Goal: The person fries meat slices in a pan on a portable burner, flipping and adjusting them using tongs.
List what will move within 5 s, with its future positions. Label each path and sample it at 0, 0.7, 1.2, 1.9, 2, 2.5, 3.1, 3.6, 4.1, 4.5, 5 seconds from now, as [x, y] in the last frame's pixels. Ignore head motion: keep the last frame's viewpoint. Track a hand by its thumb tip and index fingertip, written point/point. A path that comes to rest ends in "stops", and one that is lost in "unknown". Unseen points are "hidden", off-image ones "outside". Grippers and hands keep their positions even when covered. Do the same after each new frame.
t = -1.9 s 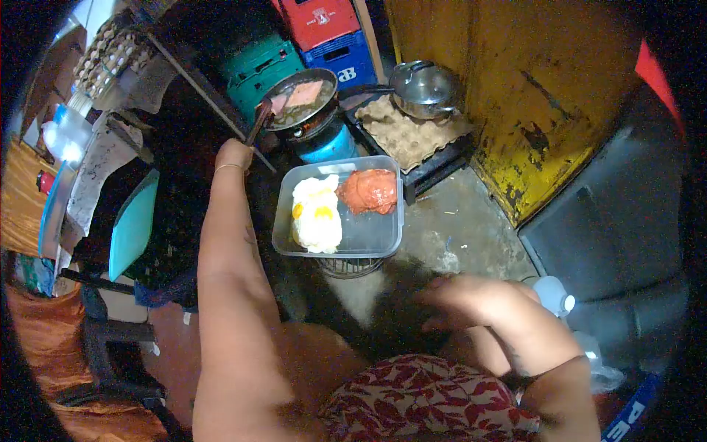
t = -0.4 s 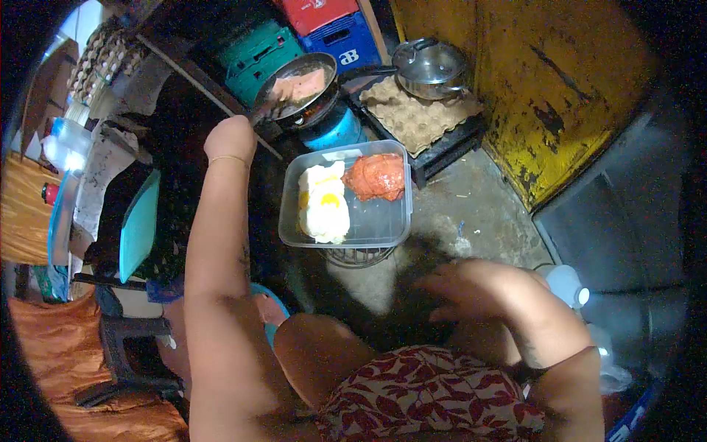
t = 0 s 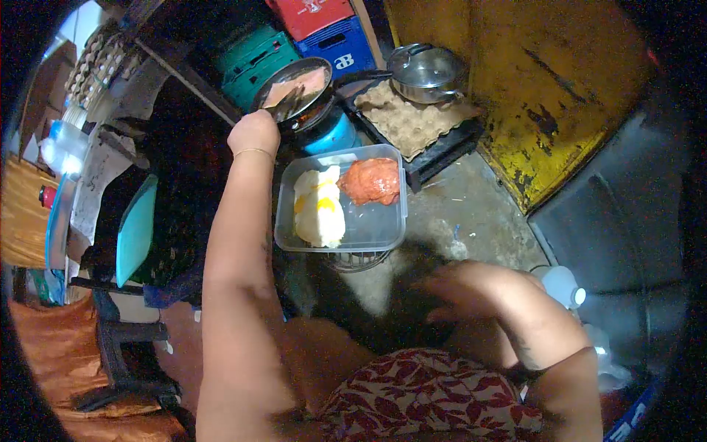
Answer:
metal tongs with red handles: [279, 109] [273, 113] [247, 120] [192, 311] [211, 339] [276, 369] [273, 363] [225, 345] [227, 182] [246, 141] [243, 120]
pink meat slice: hidden hidden hidden [262, 321] [262, 321] [262, 321] [260, 321] [227, 288] [259, 111] [272, 107] [278, 105]
pink meat slice: [279, 94] [277, 94] [266, 95] [227, 150] [227, 150] hidden hidden hidden hidden hidden hidden
left hand: [263, 123]/[264, 126] [254, 132]/[254, 133] [235, 145]/[233, 143] [212, 346]/[209, 339] [232, 372]/[230, 369] [282, 381]/[288, 386] [282, 379]/[285, 381] [235, 380]/[238, 376] [223, 216]/[228, 217] [237, 157]/[232, 171] [222, 127]/[220, 132]
right hand: [432, 321]/[418, 288] [434, 319]/[419, 285] [421, 312]/[410, 291] [410, 334]/[402, 301] [412, 332]/[406, 299] [421, 317]/[415, 289] [418, 325]/[411, 296] [412, 335]/[407, 301] [424, 331]/[413, 304] [432, 331]/[421, 304] [432, 326]/[419, 288]

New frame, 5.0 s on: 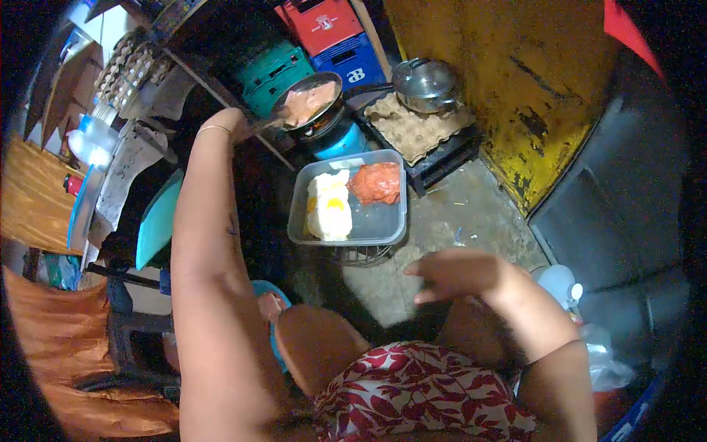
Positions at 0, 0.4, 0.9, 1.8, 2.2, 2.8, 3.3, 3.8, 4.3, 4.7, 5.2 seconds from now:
metal tongs with red handles: [263, 125] [274, 126] [282, 116] [304, 104] [302, 102] [279, 127] [283, 122] [287, 124] [300, 108] [306, 99] [282, 119]
left hand: [245, 130]/[243, 134] [258, 138]/[257, 137] [263, 125]/[264, 126] [290, 109]/[289, 114] [284, 111]/[285, 113] [258, 137]/[259, 139] [266, 134]/[265, 133] [267, 132]/[267, 135] [281, 112]/[282, 115] [292, 102]/[292, 106] [267, 132]/[269, 133]

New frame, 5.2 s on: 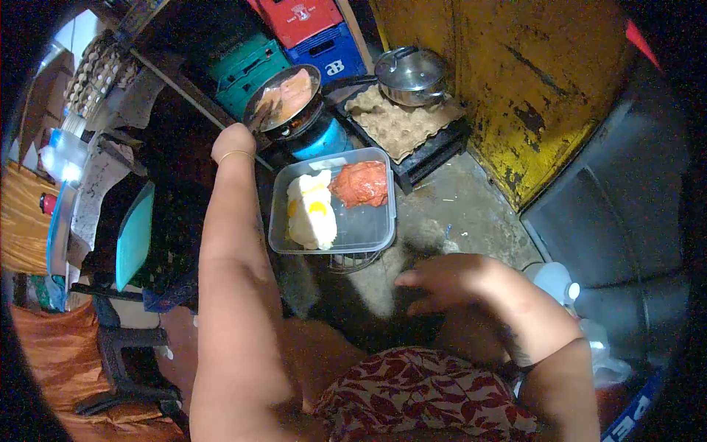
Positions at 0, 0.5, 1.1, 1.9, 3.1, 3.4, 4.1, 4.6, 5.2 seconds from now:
metal tongs with red handles: [256, 120] [248, 124] [233, 165] [251, 127] [193, 241] [210, 356] [263, 358] [263, 361] [256, 353]
left hand: [240, 135]/[242, 136] [231, 146]/[232, 145] [232, 192]/[225, 195] [232, 138]/[234, 141] [205, 272]/[215, 273] [227, 376]/[232, 376] [268, 377]/[269, 375] [266, 381]/[266, 380] [263, 375]/[263, 373]
right hand: [413, 314]/[403, 286] [410, 310]/[400, 284] [396, 314]/[389, 285] [407, 309]/[396, 282] [396, 299]/[392, 271] [398, 308]/[387, 278] [404, 299]/[400, 273] [401, 297]/[397, 268] [396, 301]/[394, 272]

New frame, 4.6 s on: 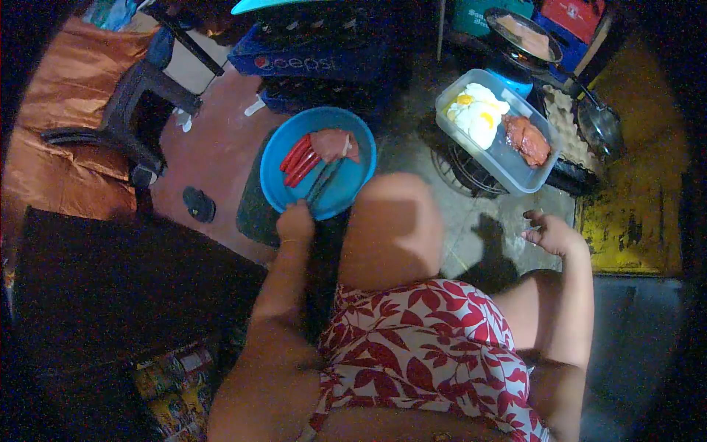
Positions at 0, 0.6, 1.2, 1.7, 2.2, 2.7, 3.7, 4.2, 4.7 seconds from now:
metal tongs with red handles: [318, 188] [317, 175] [290, 153] [428, 42] [555, 39] [543, 39] [532, 39] [555, 42] [551, 43]
pink meat slice: [331, 144] [332, 142] [335, 127] [449, 40] [522, 29] [509, 31] stops
left hand: [302, 209]/[300, 208] [305, 201]/[303, 200] [264, 183]/[262, 183] [364, 66]/[356, 59] [506, 33]/[499, 26] [497, 28]/[492, 25] [489, 43]/[480, 38] [519, 21]/[510, 20] [514, 21]/[504, 21]
right hand: [524, 236]/[529, 216] [524, 235]/[530, 215] [530, 238]/[533, 214] [550, 250]/[550, 220] [552, 258]/[553, 230] [565, 254]/[563, 225] [552, 249]/[551, 224] [553, 238]/[547, 215] [554, 243]/[551, 215]

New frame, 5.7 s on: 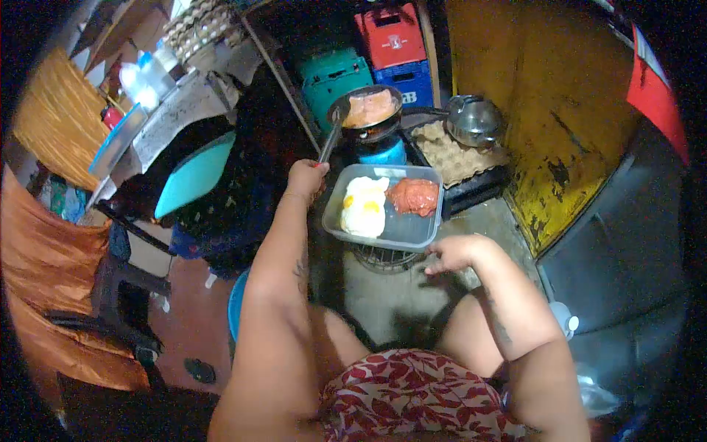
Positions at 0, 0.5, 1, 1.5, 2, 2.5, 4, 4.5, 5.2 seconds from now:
metal tongs with red handles: [330, 143] [298, 199] [256, 298] [267, 322] [273, 322] [259, 325] [259, 325] [270, 326] [259, 247]
left hand: [327, 166]/[321, 171] [297, 218]/[301, 220] [262, 331]/[255, 326] [275, 341]/[269, 342] [273, 333]/[262, 333] [357, 234]/[346, 205] [267, 300]/[255, 296] [283, 345]/[271, 344] [273, 292]/[263, 283]
right hand: [427, 275]/[427, 253] [424, 274]/[427, 254] [424, 283]/[424, 262] [423, 284]/[422, 264] [418, 288]/[420, 263] [412, 278]/[409, 253] [416, 288]/[413, 269] [417, 295]/[413, 273] [424, 298]/[422, 276]

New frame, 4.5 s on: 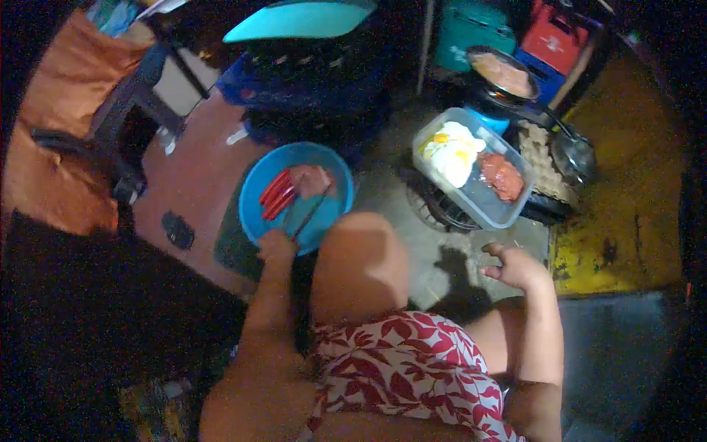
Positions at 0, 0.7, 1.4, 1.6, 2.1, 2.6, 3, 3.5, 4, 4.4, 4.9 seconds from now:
metal tongs with red handles: [298, 219] [391, 130] [553, 92] [564, 96] [565, 88] [562, 89] [559, 84] [565, 88] [563, 84] [558, 92] [568, 80]
pink meat slice: hidden [519, 77] [519, 77] [519, 77] [519, 77] [528, 79] [532, 77] [546, 84] [551, 85] stops
left hand: [292, 244]/[278, 236] [341, 186]/[330, 169] [493, 75]/[489, 75] [505, 75]/[498, 76] [512, 66]/[506, 67] [512, 68]/[504, 67] [503, 60]/[497, 60] [507, 64]/[502, 65] [506, 48]/[499, 49] [500, 75]/[495, 75] [504, 64]/[500, 58]
right hand: [485, 273]/[488, 249] [500, 282]/[502, 259] [519, 284]/[516, 257] [524, 286]/[520, 256] [526, 286]/[525, 254] [524, 284]/[520, 255] stops

